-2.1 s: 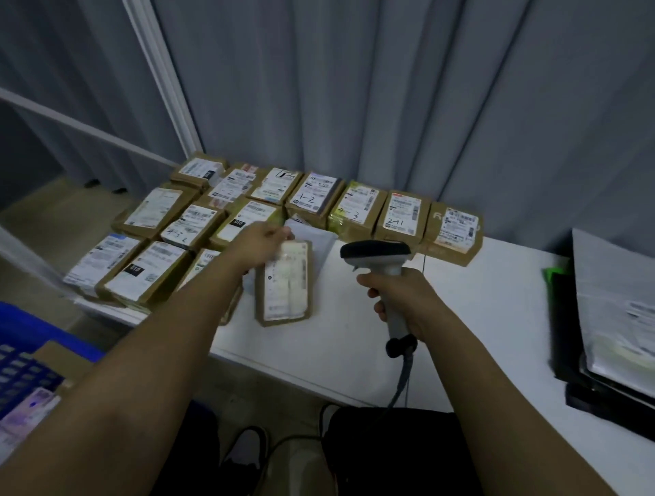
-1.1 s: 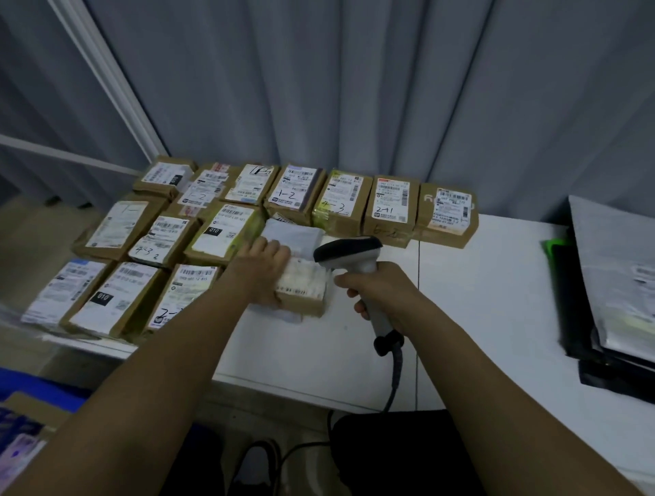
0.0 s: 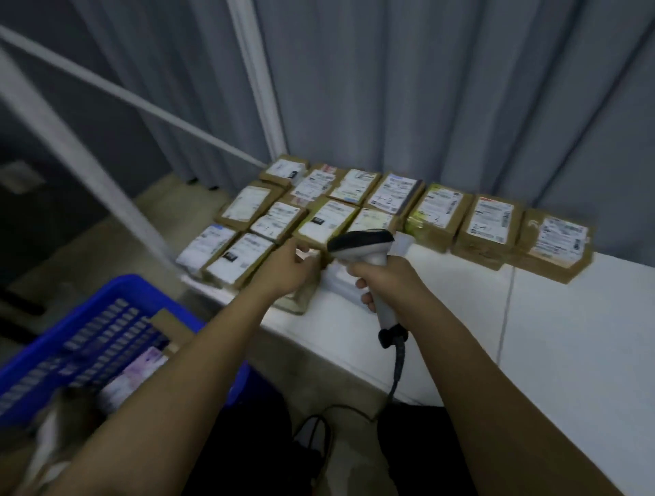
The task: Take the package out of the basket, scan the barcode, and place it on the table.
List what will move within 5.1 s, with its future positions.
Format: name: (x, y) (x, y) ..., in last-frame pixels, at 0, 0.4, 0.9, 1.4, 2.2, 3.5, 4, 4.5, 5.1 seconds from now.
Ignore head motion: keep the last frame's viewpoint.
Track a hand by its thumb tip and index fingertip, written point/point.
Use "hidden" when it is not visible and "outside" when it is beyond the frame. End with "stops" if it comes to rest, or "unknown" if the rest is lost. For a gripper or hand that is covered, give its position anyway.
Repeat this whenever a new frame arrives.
handheld barcode scanner: (372, 265) (159, 336) outside outside outside outside outside (278, 284) (470, 278)
brown box marked 7936: hidden outside outside outside outside outside outside (112, 310) (404, 273)
left hand: (314, 254)/(308, 252) (40, 398)/(33, 387) outside outside outside outside outside (147, 297)/(110, 289) (384, 278)/(384, 260)
right hand: (348, 266)/(353, 270) (139, 357)/(151, 358) outside outside outside outside outside (241, 288)/(261, 283) (434, 274)/(446, 283)

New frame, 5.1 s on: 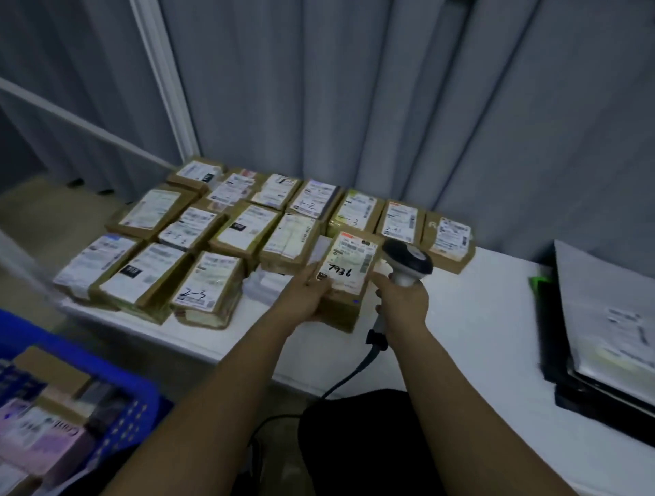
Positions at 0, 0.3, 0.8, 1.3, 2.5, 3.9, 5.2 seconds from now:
handheld barcode scanner: (402, 276) (415, 279) (460, 298) (428, 286) outside (108, 298) (366, 306)
brown box marked 7936: (346, 274) (385, 295) (383, 287) (355, 262) hidden (348, 261) (348, 261)
small brown box with yellow tape: hidden hidden hidden hidden outside outside (256, 291)
left hand: (326, 281)/(326, 264) (352, 312)/(359, 284) (381, 346)/(387, 305) (354, 292)/(358, 265) outside outside (264, 311)/(221, 270)
right hand: (372, 274)/(382, 282) (391, 276)/(397, 280) (433, 295)/(441, 303) (406, 285)/(416, 290) outside outside/(73, 277) (333, 315)/(344, 316)

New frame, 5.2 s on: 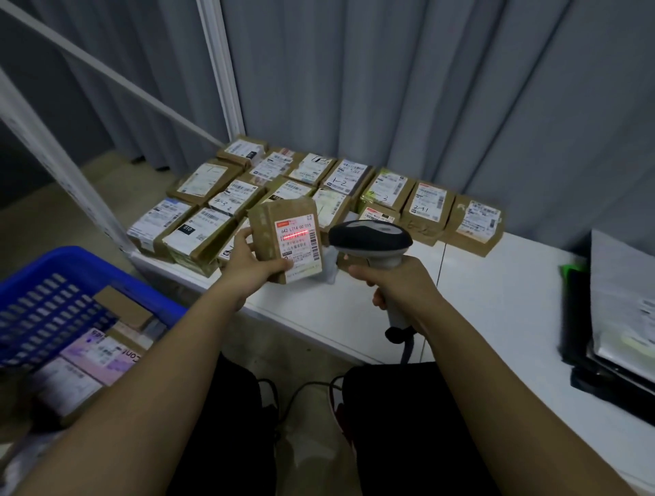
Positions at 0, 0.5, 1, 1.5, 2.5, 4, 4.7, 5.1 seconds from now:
handheld barcode scanner: (381, 260) (445, 251) (497, 298) (482, 294) (85, 294) outside (42, 222) (388, 166)
small brown box with yellow tape: (287, 239) (345, 263) (426, 275) (417, 243) (407, 250) stops
grey mailer labelled 231: outside outside outside outside outside outside outside (259, 156)
left hand: (292, 262)/(258, 227) (337, 272)/(316, 261) (422, 262)/(413, 254) (425, 276)/(429, 256) (12, 368)/(19, 350) outside outside (224, 208)/(206, 200)
right hand: (350, 265)/(360, 268) (419, 252)/(423, 258) (472, 292)/(474, 297) (461, 290)/(463, 293) (50, 317)/(74, 298) outside outside/(37, 213) (334, 187)/(371, 151)

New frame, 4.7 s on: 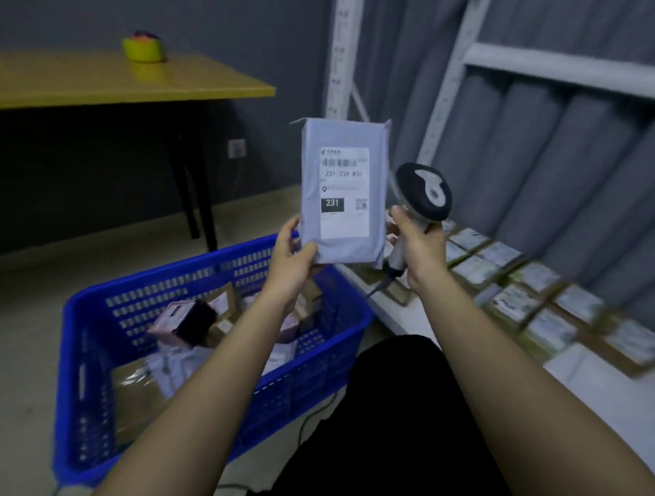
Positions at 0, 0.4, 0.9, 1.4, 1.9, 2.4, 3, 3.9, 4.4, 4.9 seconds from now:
handheld barcode scanner: (417, 210) (620, 242) outside outside outside (644, 406) (574, 363) (556, 306) (379, 254) (296, 299)
grey mailer labelled 231: (345, 191) (557, 215) (591, 248) (582, 253) (632, 357) outside (618, 397) (620, 386) stops
pink and black box: (182, 323) (182, 323) (182, 323) (182, 323) (182, 323) (182, 323) (182, 323) (182, 323) (182, 323) (193, 306)
left hand: (311, 246)/(302, 217) (503, 233)/(481, 227) (544, 265)/(527, 241) (545, 268)/(524, 247) (597, 350)/(580, 344) (643, 399)/(644, 405) (582, 372)/(576, 364) (570, 317)/(561, 311) (377, 270)/(383, 257) (213, 322)/(201, 315)
right hand: (389, 208)/(404, 205) (582, 241)/(605, 233) (651, 298)/outside (652, 294)/outside outside (636, 440)/(628, 402) (589, 429)/(599, 414) (580, 336)/(576, 317) (373, 271)/(374, 255) (288, 306)/(289, 302)

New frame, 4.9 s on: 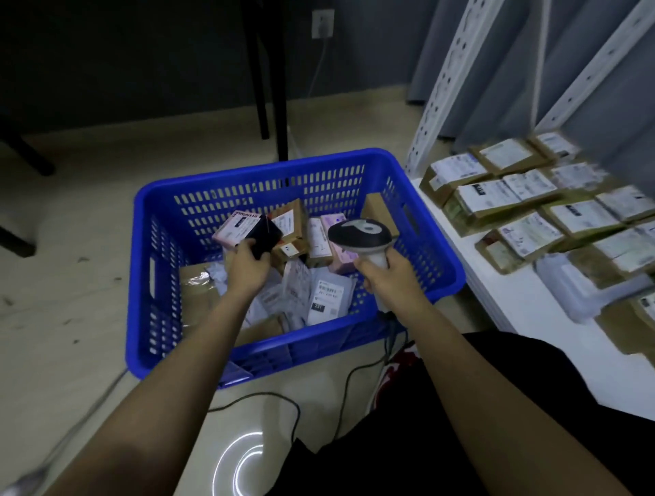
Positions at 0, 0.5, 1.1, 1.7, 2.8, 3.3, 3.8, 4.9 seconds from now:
handheld barcode scanner: (369, 254) (347, 237) (339, 237) (350, 238) outside outside outside outside
pink and black box: (247, 233) (242, 231) (236, 244) (253, 236) (624, 210) (636, 222) (649, 248) (557, 311)
left hand: (267, 256)/(254, 244) (256, 252)/(252, 252) (250, 269)/(249, 228) (266, 244)/(249, 208) (597, 218)/(591, 163) (628, 232)/(616, 191) (649, 243)/(613, 221) (577, 361)/(575, 326)
right hand: (358, 260)/(360, 256) (336, 245)/(337, 240) (331, 244)/(332, 238) (338, 246)/(340, 240) outside outside outside outside

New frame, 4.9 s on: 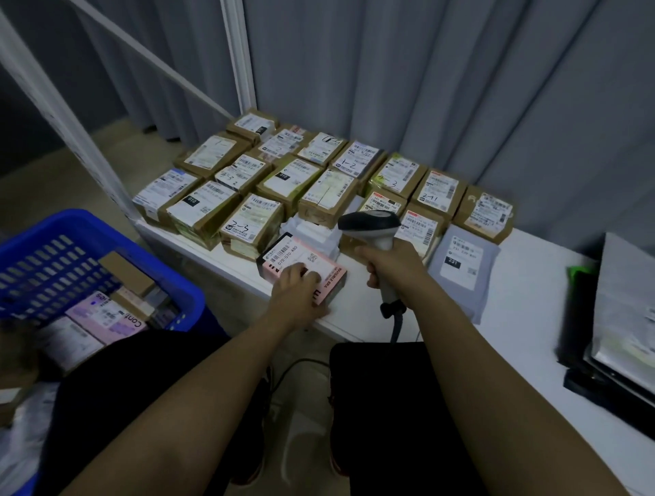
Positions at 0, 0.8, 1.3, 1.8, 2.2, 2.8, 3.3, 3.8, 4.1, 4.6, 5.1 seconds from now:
handheld barcode scanner: (376, 243) (200, 247) (10, 318) (34, 305) (36, 304) (60, 283) (262, 194) (377, 211) (364, 216) (364, 234) (384, 236)
flat brown box with red tape: (15, 370) (15, 370) (15, 370) outside outside (0, 296) (184, 202) (283, 189) (270, 189) (265, 202) (279, 202)
left hand: (327, 303)/(316, 274) (93, 271)/(86, 287) outside (37, 381)/outside (17, 378)/outside outside (126, 296)/(116, 237) (207, 202)/(225, 215) (227, 206)/(218, 201) (231, 213)/(215, 204) (249, 215)/(237, 207)
right hand: (359, 250)/(363, 253) (183, 262)/(192, 271) outside/(2, 344) (12, 323)/(23, 328) (22, 319)/(20, 324) (31, 298)/(36, 302) (202, 164)/(243, 180) (329, 203)/(346, 201) (333, 218)/(346, 214) (334, 244)/(344, 241) (356, 242)/(366, 241)

